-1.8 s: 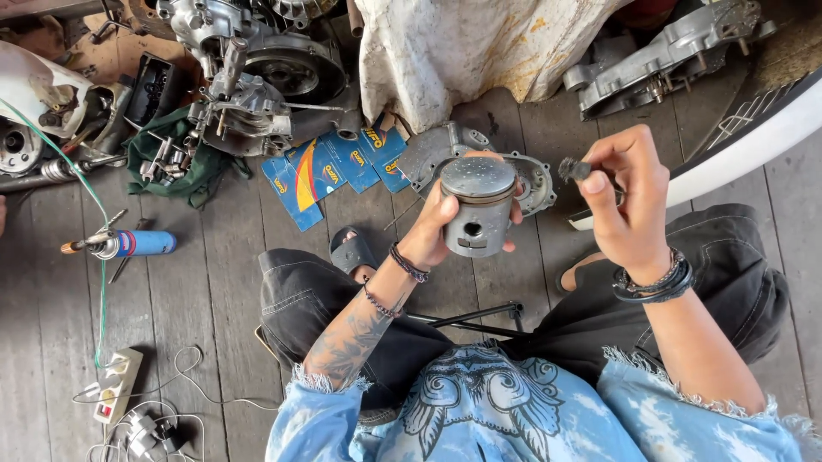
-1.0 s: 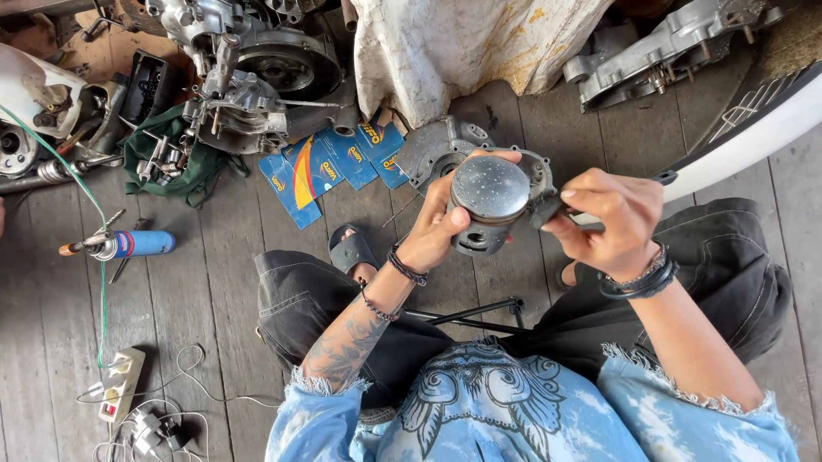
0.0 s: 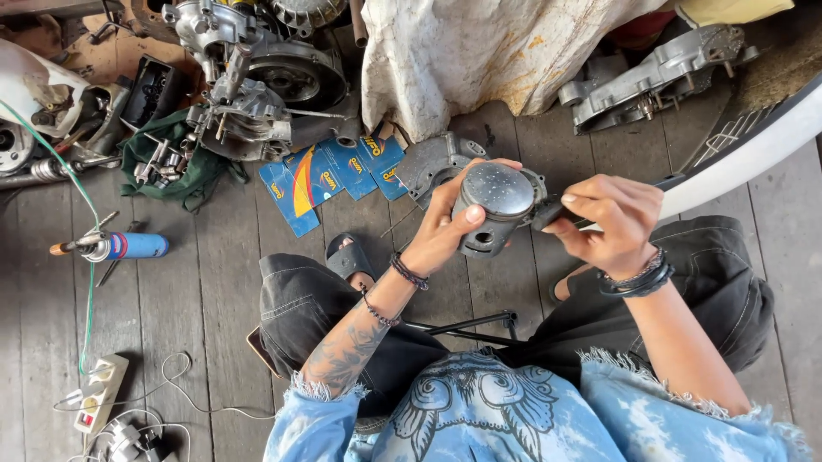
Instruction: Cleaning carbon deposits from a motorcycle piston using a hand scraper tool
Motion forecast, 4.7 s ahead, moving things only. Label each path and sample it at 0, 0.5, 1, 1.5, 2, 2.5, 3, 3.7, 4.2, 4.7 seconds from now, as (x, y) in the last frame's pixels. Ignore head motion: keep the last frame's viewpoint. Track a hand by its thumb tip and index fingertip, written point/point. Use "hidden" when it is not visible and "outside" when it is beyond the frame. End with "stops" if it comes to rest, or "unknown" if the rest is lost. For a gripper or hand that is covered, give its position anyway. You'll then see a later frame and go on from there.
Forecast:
black-handled scraper brush: (588, 205) (570, 227) (582, 229) (602, 207) (595, 208) (599, 204) (587, 220) (580, 220) (594, 209) (597, 213)
left hand: (484, 206)/(517, 178) (491, 218)/(518, 172) (499, 232)/(522, 166) (500, 236)/(513, 161) (498, 226)/(511, 161) (486, 230)/(509, 158) (484, 226)/(512, 159) (476, 210)/(507, 155) (478, 221)/(504, 156) (476, 215)/(509, 159)
right hand: (549, 225)/(565, 203) (529, 249)/(546, 226) (530, 260)/(545, 238) (552, 225)/(570, 206) (548, 227)/(568, 211) (546, 224)/(567, 205) (525, 246)/(545, 229) (517, 242)/(538, 225) (545, 222)/(566, 208) (542, 227)/(563, 216)

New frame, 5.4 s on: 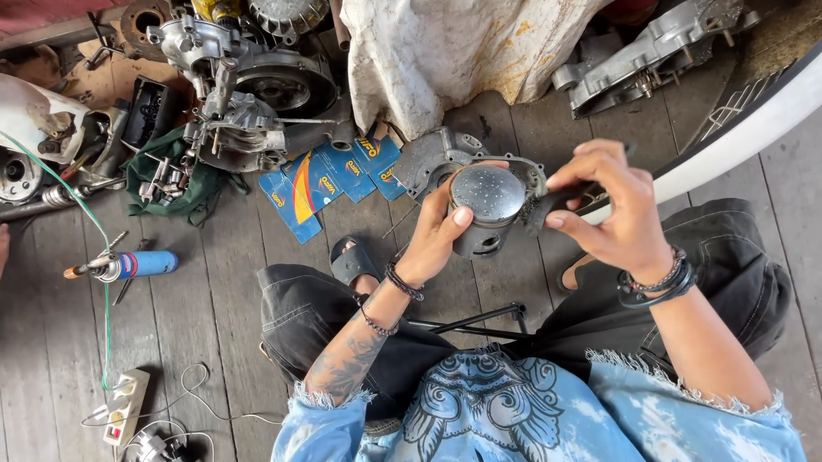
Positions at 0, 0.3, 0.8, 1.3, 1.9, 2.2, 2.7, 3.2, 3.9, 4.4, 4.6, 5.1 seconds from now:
silver metal piston: (485, 208) (492, 204) (489, 193) (486, 196) (488, 214) (495, 223) (496, 185) (476, 193) (478, 204) stops
black-handled scraper brush: (573, 190) (577, 198) (574, 196) (592, 169) (582, 184) (568, 205) (570, 208) (590, 188) (573, 191) (577, 189) (578, 193) (589, 184)
left hand: (468, 206)/(501, 172) (485, 229)/(492, 154) (502, 231)/(479, 146) (519, 226)/(486, 162) (514, 247)/(503, 172) (504, 250)/(484, 173) (497, 218)/(477, 133) (496, 234)/(475, 138) (493, 241)/(481, 154) (496, 257)/(487, 166) (499, 258)/(487, 163) (495, 259)/(483, 160)
right hand: (541, 218)/(550, 187) (535, 238)/(552, 208) (530, 232)/(554, 198) (597, 185)/(573, 168) (565, 189)/(563, 174) (507, 263)/(509, 190) (510, 234)/(539, 158) (606, 209)/(573, 156) (530, 218)/(549, 194) (527, 229)/(551, 199) (510, 248)/(541, 211) (518, 236)/(547, 200)

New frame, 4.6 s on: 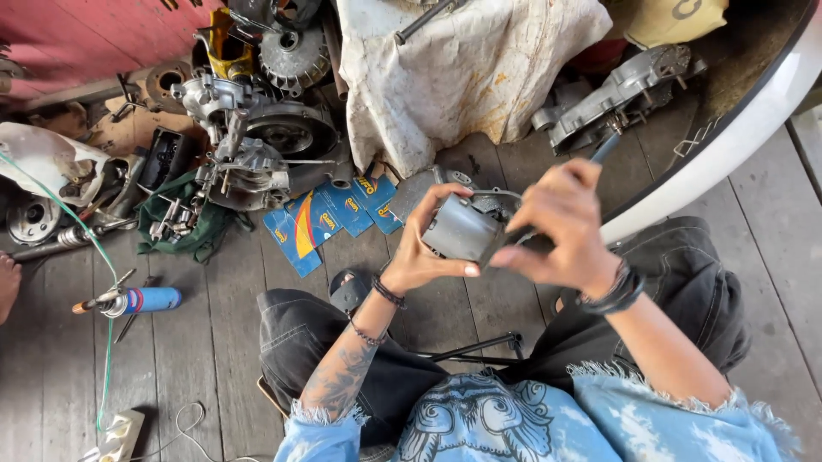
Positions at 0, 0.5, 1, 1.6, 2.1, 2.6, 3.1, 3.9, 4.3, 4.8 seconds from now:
black-handled scraper brush: (545, 213) (554, 204) (560, 204) (552, 211) (548, 205) (549, 207) (565, 191) (549, 212) (558, 202) (555, 204)
left hand: (480, 274)/(466, 191) (477, 276)/(462, 188) (477, 282)/(468, 194) (468, 262)/(453, 183) (478, 268)/(462, 186) stops
right hand: (487, 263)/(515, 231) (494, 252)/(520, 221) (504, 239)/(532, 214) (498, 249)/(524, 223) (494, 243)/(520, 215) (498, 240)/(524, 218) (510, 220)/(540, 204) (492, 253)/(519, 229) (503, 231)/(527, 211) (501, 242)/(527, 219)

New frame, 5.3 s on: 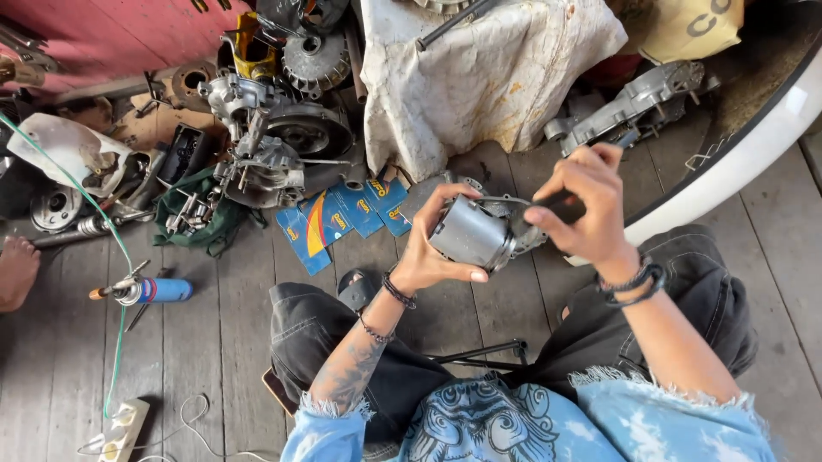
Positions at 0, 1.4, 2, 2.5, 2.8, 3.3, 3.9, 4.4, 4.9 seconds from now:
silver metal piston: (471, 235) (454, 218) (442, 212) (430, 211) (452, 207) stops
black-handled scraper brush: (565, 200) (512, 195) (503, 188) (544, 165) (523, 178) stops
left hand: (488, 281)/(475, 194) (448, 213)/(469, 173) (453, 206)/(455, 170) (430, 204)/(442, 166) (462, 197)/(465, 168) (458, 194)/(451, 168) (452, 195)/(446, 168) (445, 216)/(459, 174) (445, 211)/(454, 166)
right hand: (524, 219)/(542, 203) (486, 203)/(487, 201) (480, 203)/(486, 194) (522, 168)/(525, 161) (494, 194)/(513, 181) (484, 210)/(500, 183) (484, 208)/(501, 185) (486, 208)/(502, 186) (487, 213)/(510, 183)

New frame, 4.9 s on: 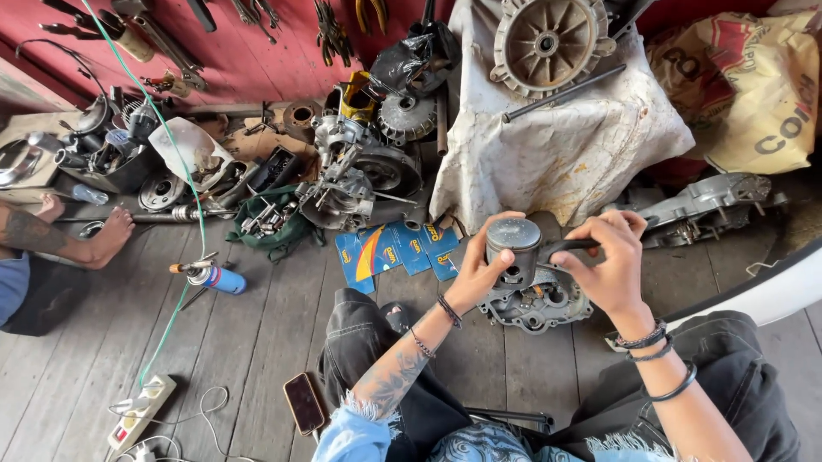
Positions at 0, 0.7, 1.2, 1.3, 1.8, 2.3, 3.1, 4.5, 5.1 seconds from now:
black-handled scraper brush: (586, 241) (573, 260) (582, 263) (586, 261) (584, 262) (611, 248) (587, 255) (583, 261) (607, 265)
left hand: (511, 252)/(524, 217) (515, 250)/(527, 215) (520, 262)/(525, 218) (521, 263)/(524, 220) (515, 248)/(525, 206) (521, 255)/(522, 212) (531, 265)/(507, 220) (503, 261)/(509, 207) (537, 280)/(527, 213)
right hand: (548, 263)/(571, 243) (532, 282)/(561, 260) (543, 281)/(568, 261) (551, 278)/(575, 261) (538, 286)/(564, 268) (576, 265)/(597, 248) (546, 272)/(572, 255) (540, 282)/(565, 263) (581, 269)/(582, 257)

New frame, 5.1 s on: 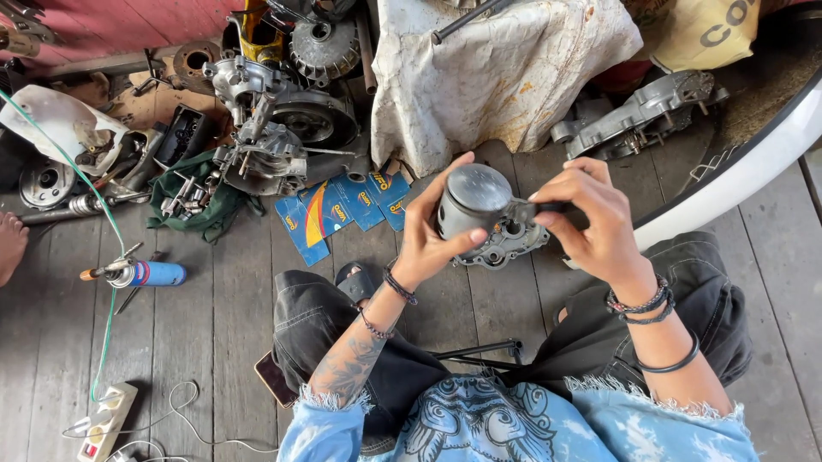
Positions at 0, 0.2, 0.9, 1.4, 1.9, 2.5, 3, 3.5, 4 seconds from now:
silver metal piston: (473, 203) (478, 211) (475, 212) (476, 211) (478, 209) (463, 194) (494, 209) (514, 204) (480, 208)
black-handled scraper brush: (560, 205) (566, 212) (560, 210) (559, 211) (561, 210) (572, 185) (548, 200) (570, 193) (589, 201)
left hand: (488, 236)/(469, 158) (494, 247)/(474, 166) (501, 240)/(466, 168) (497, 232)/(461, 170) (500, 231)/(466, 168) (447, 184)/(480, 167) (457, 180)/(492, 189) (468, 189)/(471, 150) (467, 211)/(476, 159)
right hand: (533, 214)/(534, 200) (535, 223)/(532, 207) (525, 237)/(527, 222) (525, 236)/(526, 222) (525, 232)/(527, 221) (528, 232)/(552, 167) (493, 250)/(504, 176) (513, 238)/(536, 164) (610, 210)/(575, 201)

